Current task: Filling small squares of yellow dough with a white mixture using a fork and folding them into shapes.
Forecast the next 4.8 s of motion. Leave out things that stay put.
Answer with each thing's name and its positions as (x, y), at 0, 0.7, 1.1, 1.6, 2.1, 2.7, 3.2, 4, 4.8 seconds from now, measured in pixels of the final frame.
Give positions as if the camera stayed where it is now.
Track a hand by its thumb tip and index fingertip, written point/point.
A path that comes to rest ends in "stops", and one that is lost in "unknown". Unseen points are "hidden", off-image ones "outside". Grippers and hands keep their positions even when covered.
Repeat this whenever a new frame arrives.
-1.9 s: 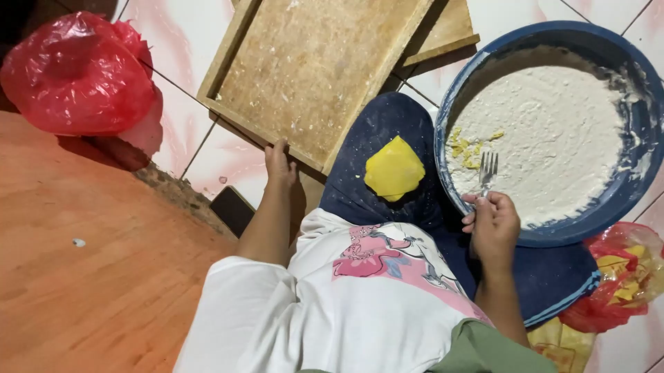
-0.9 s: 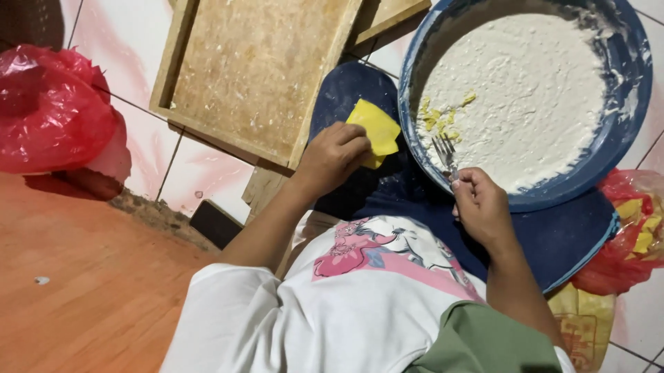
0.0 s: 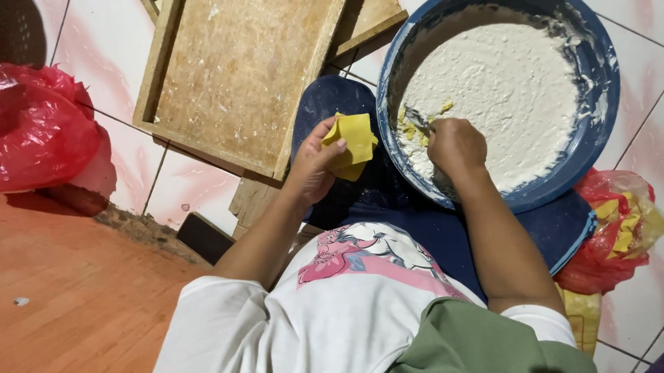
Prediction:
metal fork: (426, 127) (423, 144) (410, 148) (430, 134) (422, 142) (417, 147) (418, 147) (392, 154) (412, 160)
yellow dough square: (353, 138) (369, 135) (372, 134) (341, 122) (344, 126) (342, 126) (341, 127) (352, 139) (358, 154)
left hand: (344, 141)/(343, 119) (358, 126)/(364, 119) (352, 124)/(363, 118) (320, 115)/(333, 112) (326, 117)/(339, 115) (323, 119)/(335, 117) (324, 118)/(334, 118) (345, 125)/(356, 122) (366, 121)/(393, 126)
right hand: (437, 134)/(431, 135) (433, 157)/(430, 147) (423, 158)/(420, 149) (440, 144)/(439, 141) (432, 149)/(427, 143) (422, 155)/(418, 151) (425, 156)/(421, 151) (403, 157)/(397, 150) (400, 153)/(405, 152)

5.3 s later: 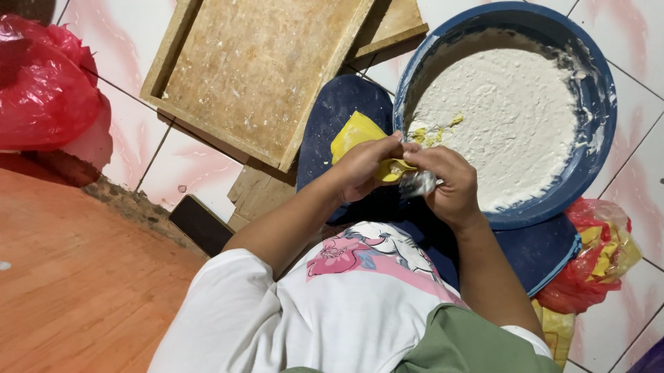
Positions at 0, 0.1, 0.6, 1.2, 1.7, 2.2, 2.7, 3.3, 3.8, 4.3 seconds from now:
metal fork: (426, 183) (427, 188) (440, 185) (434, 188) (473, 157) (449, 163) (438, 177) (498, 171) (487, 163) (466, 156)
yellow dough square: (395, 167) (394, 167) (406, 163) (406, 166) (415, 165) (420, 155) (415, 159) (287, 117) (284, 133) (281, 144)
left hand: (395, 132)/(411, 146) (392, 128)/(414, 142) (398, 157)/(405, 152) (402, 165)/(407, 157) (399, 160)/(407, 153) (411, 165)/(415, 149) (407, 169)/(414, 145) (291, 123)/(285, 118) (285, 138)/(279, 141) (327, 145)/(330, 137)
right hand: (402, 168)/(405, 158) (404, 168)/(406, 162) (412, 166)/(415, 163) (406, 166)/(409, 162) (437, 161)/(433, 163) (407, 169)/(426, 151) (417, 160)/(423, 155) (466, 175)/(463, 169) (458, 171)/(454, 165) (462, 173)/(462, 161)

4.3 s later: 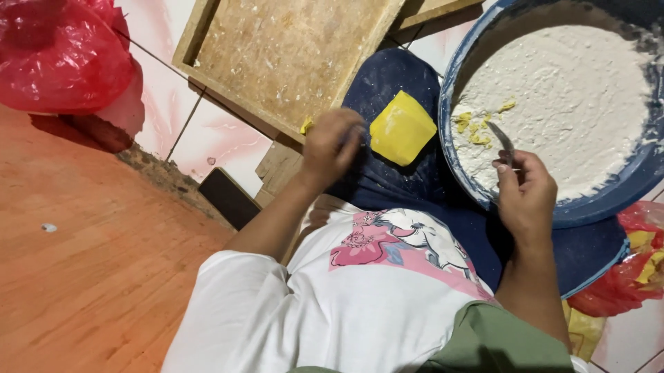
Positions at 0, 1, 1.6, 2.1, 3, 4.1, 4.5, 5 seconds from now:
metal fork: (508, 150) (431, 141) (492, 135) (488, 133) (471, 138) (461, 143) (450, 142) (469, 171)
yellow dough square: (403, 127) (401, 133) (385, 112) (403, 129) (402, 130) (425, 128) (413, 116) (439, 141)
left hand: (357, 131)/(362, 124) (395, 136)/(396, 138) (370, 101)/(377, 90) (389, 114)/(399, 101) (389, 115)/(400, 103) (405, 108)/(419, 106) (385, 100)/(404, 101) (427, 106)/(446, 121)
right hand: (502, 169)/(504, 156) (415, 156)/(415, 153) (500, 150)/(497, 141) (496, 148)/(491, 139) (480, 150)/(476, 144) (465, 159)/(466, 148) (460, 158)/(463, 150) (460, 153)/(455, 151)

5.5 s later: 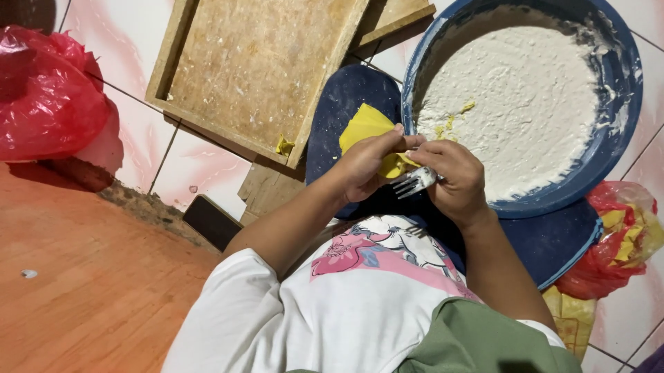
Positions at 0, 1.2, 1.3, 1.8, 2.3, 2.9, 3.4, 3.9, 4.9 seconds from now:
metal fork: (423, 179) (467, 147) (461, 147) (458, 148) (442, 165) (463, 143) (463, 139) (455, 142) (443, 151)
yellow dough square: (397, 164) (415, 158) (415, 160) (424, 154) (422, 158) (278, 122) (276, 137) (272, 143) (272, 143)
left hand: (396, 124)/(418, 141) (406, 154)/(412, 145) (406, 155)/(413, 147) (416, 157)/(417, 144) (417, 171)/(429, 152) (281, 128)/(274, 123) (272, 139)/(267, 144) (375, 161)/(368, 151) (367, 137)/(369, 140)
right hand: (416, 161)/(410, 154) (438, 155)/(433, 151) (434, 159)/(431, 156) (414, 168)/(429, 154) (421, 157)/(425, 157) (441, 155)/(437, 148) (446, 151)/(441, 147) (463, 154)/(461, 146) (452, 163)/(447, 157)

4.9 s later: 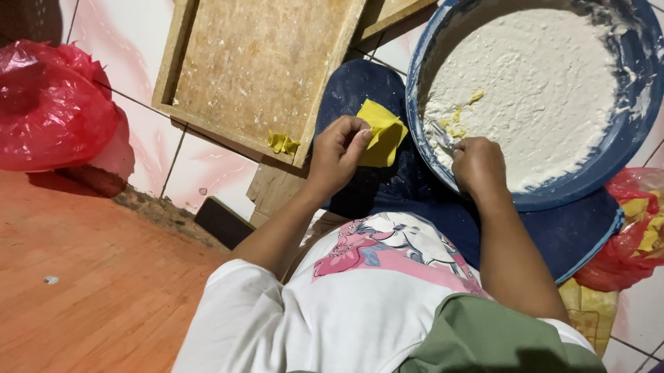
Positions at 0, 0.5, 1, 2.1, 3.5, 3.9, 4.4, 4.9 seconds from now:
metal fork: (449, 144) (442, 152) (416, 128) (399, 136) (451, 161) (434, 175) (471, 146) (459, 138)
yellow dough square: (380, 135) (380, 133) (387, 138) (372, 119) (407, 148) (410, 156) (416, 153) (424, 150)
left hand: (367, 133)/(370, 136) (371, 130)/(371, 134) (387, 143)/(386, 143) (345, 105)/(364, 98) (394, 146)/(407, 139) (408, 156)/(409, 146) (405, 151)/(412, 139) (417, 154)/(421, 138)
right hand: (459, 155)/(454, 150) (447, 153)/(445, 150) (397, 148)/(415, 136) (413, 147)/(410, 141) (417, 146)/(425, 148) (409, 163)/(413, 153) (436, 153)/(431, 149) (415, 164)/(432, 147)

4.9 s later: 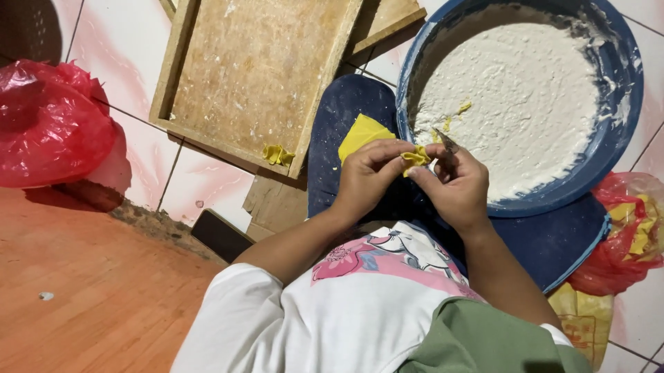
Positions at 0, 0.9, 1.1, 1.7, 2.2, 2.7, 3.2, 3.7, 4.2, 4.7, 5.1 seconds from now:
metal fork: (449, 145) (440, 140) (449, 140) (452, 140) (454, 137) (446, 133) (440, 143) (432, 148) (414, 141) (447, 133) (443, 134)
yellow dough square: (416, 157) (339, 139) (265, 131) (263, 140) (257, 148) stops
yellow dough square: hidden (372, 145) (372, 145) (372, 145) (372, 145) (369, 144) (366, 138) (372, 135) (392, 136) (355, 114) (357, 124)
left hand: (410, 161)/(413, 146) (349, 147)/(347, 131) (272, 134)/(265, 130) (262, 141)/(257, 142) (371, 173)/(367, 167) (382, 174)/(381, 169) (343, 124)/(350, 127) (354, 131)/(360, 124) (364, 126)/(374, 126) (320, 107)/(336, 103) (325, 117)/(341, 111)
right hand: (408, 171)/(424, 155) (425, 158)/(418, 152) (433, 156)/(425, 149) (439, 155)/(431, 146) (466, 154)/(460, 141) (456, 145)/(453, 143) (449, 155)/(446, 151) (439, 156)/(435, 151) (424, 156)/(423, 145) (457, 145)/(453, 139) (448, 141)/(446, 136)

